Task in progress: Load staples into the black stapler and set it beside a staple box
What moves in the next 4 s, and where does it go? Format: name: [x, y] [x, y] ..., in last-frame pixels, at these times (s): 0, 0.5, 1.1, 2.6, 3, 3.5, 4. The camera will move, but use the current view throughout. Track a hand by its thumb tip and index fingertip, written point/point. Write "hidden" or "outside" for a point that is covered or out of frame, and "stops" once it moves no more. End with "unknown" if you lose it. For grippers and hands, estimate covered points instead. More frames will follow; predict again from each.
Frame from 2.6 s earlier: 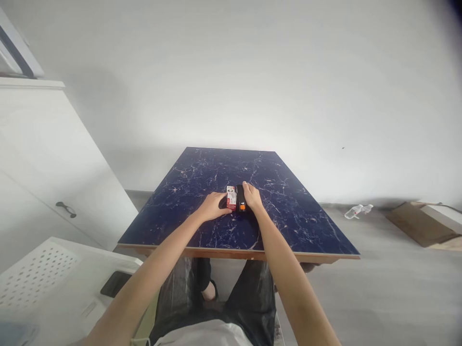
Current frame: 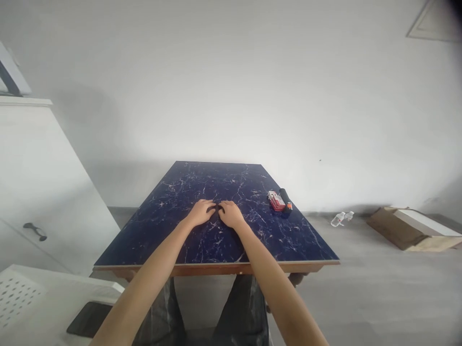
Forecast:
red and white staple box: [277, 202] [277, 202] [277, 202] [165, 183] [183, 189] [184, 192] [176, 188]
left hand: [214, 208]/[217, 204] [214, 211]/[216, 207] [204, 199]/[206, 196] [169, 187]/[170, 181] [178, 190]/[184, 184] [180, 191]/[181, 188] [172, 186]/[173, 186]
right hand: [220, 210]/[216, 206] [222, 210]/[218, 208] [242, 198]/[243, 189] [188, 190]/[188, 187] [187, 191]/[189, 190] [192, 188]/[193, 187] [186, 194]/[185, 195]

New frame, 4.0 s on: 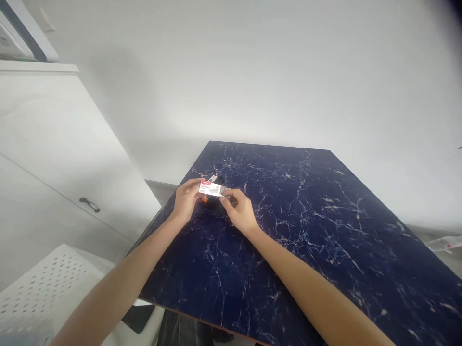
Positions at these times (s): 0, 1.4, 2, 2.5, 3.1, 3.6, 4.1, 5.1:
black stapler with orange tip: [213, 199] [213, 199] [213, 199] [213, 199] [216, 189] [215, 191] [216, 194] [219, 194]
red and white staple box: [210, 188] [217, 188] [219, 187] [200, 187] [203, 185] [203, 185] [198, 187] [202, 186]
left hand: [204, 184]/[206, 182] [212, 188]/[211, 185] [208, 184]/[210, 178] [202, 187]/[203, 184] [208, 201]/[210, 197] [206, 200]/[211, 199] [204, 193]/[207, 188] [200, 185]/[201, 181]
right hand: [223, 197]/[222, 196] [241, 177]/[240, 180] [230, 188]/[230, 194] [237, 192]/[238, 191] [238, 194]/[238, 191] [226, 191]/[225, 189] [242, 191]/[235, 191] [241, 179]/[242, 181]

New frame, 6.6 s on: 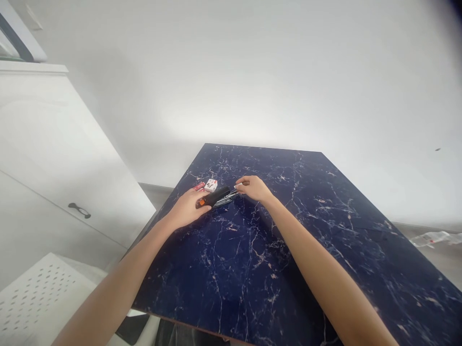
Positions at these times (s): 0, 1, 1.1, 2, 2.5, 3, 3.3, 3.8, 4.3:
red and white staple box: [200, 187] [200, 184] [200, 184] [218, 187] [213, 188] [210, 189] stops
left hand: [210, 206]/[214, 196] [203, 190]/[207, 186] [207, 193]/[211, 189] [206, 194]/[212, 189] [205, 193]/[207, 187] [203, 189]/[203, 187] stops
right hand: [236, 186]/[236, 186] [217, 183]/[214, 187] [211, 188]/[208, 191] [222, 177]/[220, 184] [218, 181]/[216, 187] [221, 180]/[218, 188] [226, 178]/[223, 186] [230, 178]/[223, 174] [225, 184]/[220, 176]

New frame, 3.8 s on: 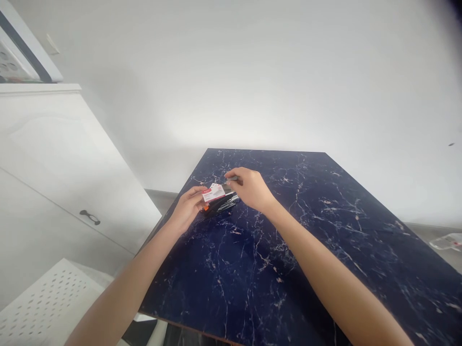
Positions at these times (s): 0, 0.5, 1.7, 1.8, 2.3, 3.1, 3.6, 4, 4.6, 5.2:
red and white staple box: [214, 194] [212, 193] [208, 186] [200, 182] [198, 199] [193, 196] [204, 193] stops
left hand: [207, 193]/[206, 190] [205, 193]/[204, 189] [199, 186]/[201, 182] [196, 186]/[197, 184] [206, 203]/[204, 194] [193, 197]/[199, 194] [204, 202]/[208, 200] [209, 211]/[212, 205] [215, 208]/[219, 200] [206, 208]/[213, 203]
right hand: [232, 182]/[225, 178] [228, 187]/[222, 180] [226, 185]/[224, 189] [235, 180]/[232, 182] [240, 203]/[240, 188] [241, 212]/[238, 200] [253, 218]/[249, 214] [249, 222]/[249, 203] [229, 213]/[236, 189] [234, 210]/[241, 190]

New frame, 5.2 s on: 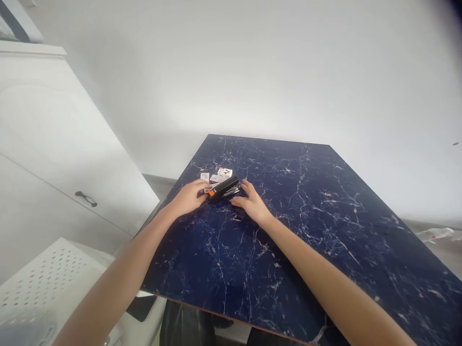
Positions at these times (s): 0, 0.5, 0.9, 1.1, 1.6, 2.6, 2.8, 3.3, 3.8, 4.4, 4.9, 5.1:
black stapler with orange tip: [224, 188] [223, 189] [218, 185] [217, 185] [224, 205] [256, 226] stops
red and white staple box: [205, 178] [205, 178] [210, 177] [208, 178] [218, 183] [253, 202] [249, 203] stops
red and white staple box: [216, 179] [216, 179] [217, 186] [218, 189] [220, 196] [260, 212] [260, 212] [260, 212] [260, 212] [260, 210] [260, 204] [242, 191]
red and white staple box: hidden [210, 187] [207, 189] [206, 188] [216, 195] [241, 215] [240, 214] [236, 199] [231, 197] [242, 214] stops
small white box with cartoon print: [224, 173] [224, 173] [227, 168] [221, 170] [230, 190] [290, 215] [288, 213] [289, 214] [286, 212] [290, 217] [290, 217] [291, 212]
left hand: [206, 195]/[213, 189] [204, 185]/[212, 180] [201, 183]/[209, 181] [204, 184]/[208, 178] [217, 199]/[225, 194] [248, 226]/[255, 216] [233, 205]/[240, 205] [236, 205]/[240, 193] [229, 196]/[226, 191] [230, 199]/[232, 200] [243, 202]/[248, 189] [230, 193]/[234, 187]
right hand: [235, 198]/[242, 178] [238, 198]/[241, 181] [229, 186]/[233, 167] [229, 168]/[224, 163] [236, 188]/[230, 187] [281, 216]/[279, 203] [288, 210]/[284, 204] [302, 201]/[295, 199] [286, 206]/[280, 199] [252, 213]/[252, 203] [271, 214]/[266, 194] [274, 209]/[271, 193]

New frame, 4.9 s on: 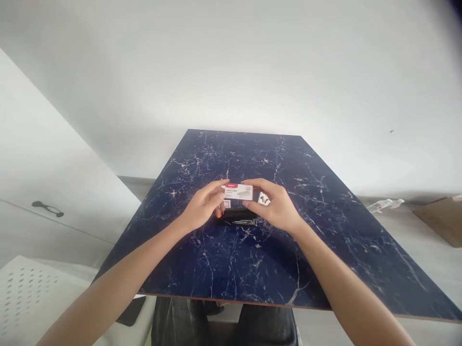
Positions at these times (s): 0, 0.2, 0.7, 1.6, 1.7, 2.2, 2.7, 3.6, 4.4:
red and white staple box: [238, 192] [222, 183] [224, 190] [249, 197] [248, 199] [231, 193] [237, 198] [226, 186] [237, 191]
strip of metal staples: hidden hidden hidden hidden hidden hidden hidden [258, 181] [249, 190]
left hand: [223, 193]/[228, 180] [211, 186]/[215, 179] [214, 190]/[217, 182] [233, 203]/[240, 188] [232, 202]/[238, 190] [221, 190]/[219, 187] [227, 196]/[226, 193] [216, 183]/[215, 180] [223, 191]/[226, 186]
right hand: [249, 201]/[244, 183] [252, 196]/[249, 182] [269, 185]/[264, 183] [248, 200]/[248, 187] [248, 201]/[248, 188] [258, 193]/[252, 187] [255, 197]/[248, 196] [266, 186]/[265, 188] [257, 189]/[257, 203]

